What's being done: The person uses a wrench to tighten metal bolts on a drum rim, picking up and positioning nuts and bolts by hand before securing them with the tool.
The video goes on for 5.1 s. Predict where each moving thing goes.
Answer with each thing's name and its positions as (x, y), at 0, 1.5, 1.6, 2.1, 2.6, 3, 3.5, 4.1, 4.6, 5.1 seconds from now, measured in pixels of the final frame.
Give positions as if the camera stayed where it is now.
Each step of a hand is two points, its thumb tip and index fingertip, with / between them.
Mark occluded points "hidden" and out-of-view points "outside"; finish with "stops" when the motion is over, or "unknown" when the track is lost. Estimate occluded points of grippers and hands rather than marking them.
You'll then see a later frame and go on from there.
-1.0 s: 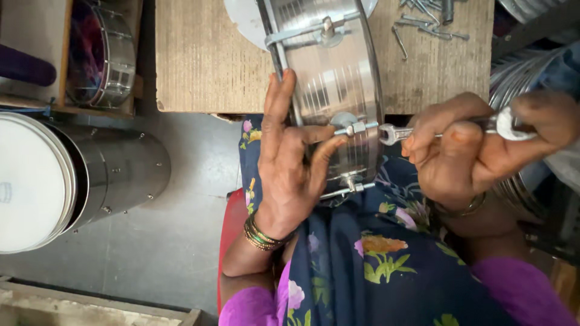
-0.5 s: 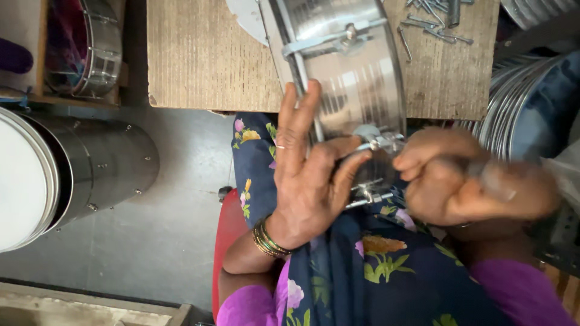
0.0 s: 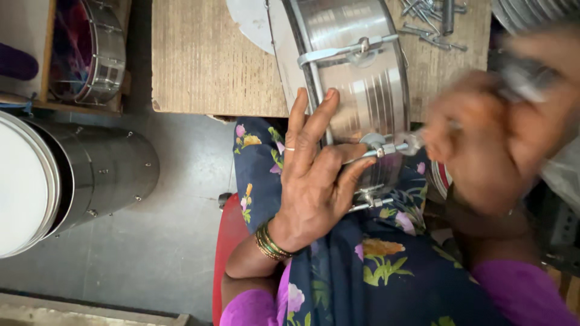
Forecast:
steel drum with white head: (352, 95) (335, 76) (344, 79) (339, 67) (341, 66) (352, 81) (355, 106) (361, 110) (347, 98) (368, 108)
silver open-ended wrench: (469, 113) (487, 131) (485, 135) (440, 150) (448, 122) (428, 77) (413, 174) (419, 164) (466, 147) hidden
left hand: (371, 158)/(355, 147) (343, 137)/(331, 132) (349, 133)/(339, 124) (356, 120)/(339, 114) (366, 121)/(345, 110) (355, 124)/(345, 117) (346, 72)/(333, 65) (358, 78)/(338, 64) (338, 50)/(324, 40) (372, 93)/(366, 79)
right hand: (481, 107)/(507, 58) (503, 129)/(552, 96) (492, 137)/(541, 104) (435, 178)/(466, 171) (441, 118)/(447, 97) (457, 38)/outside (415, 163)/(439, 167) (411, 162)/(426, 141) (471, 143)/(460, 125) (404, 102)/(411, 90)

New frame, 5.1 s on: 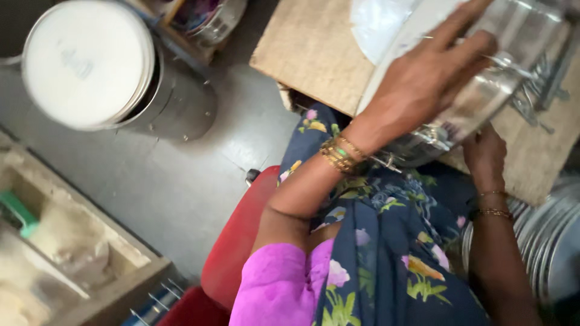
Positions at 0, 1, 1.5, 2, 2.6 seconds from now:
steel drum with white head: (471, 81) (441, 134) (405, 132) (379, 101) (401, 107)
left hand: (481, 68)/(484, 50) (466, 119)/(454, 111) (378, 161)/(373, 108) (337, 107)/(312, 90) (329, 139)/(319, 120)
right hand: (464, 130)/(474, 122) (513, 114)/(494, 100) (478, 148)/(463, 132) (473, 143)/(470, 122) (476, 151)/(483, 127)

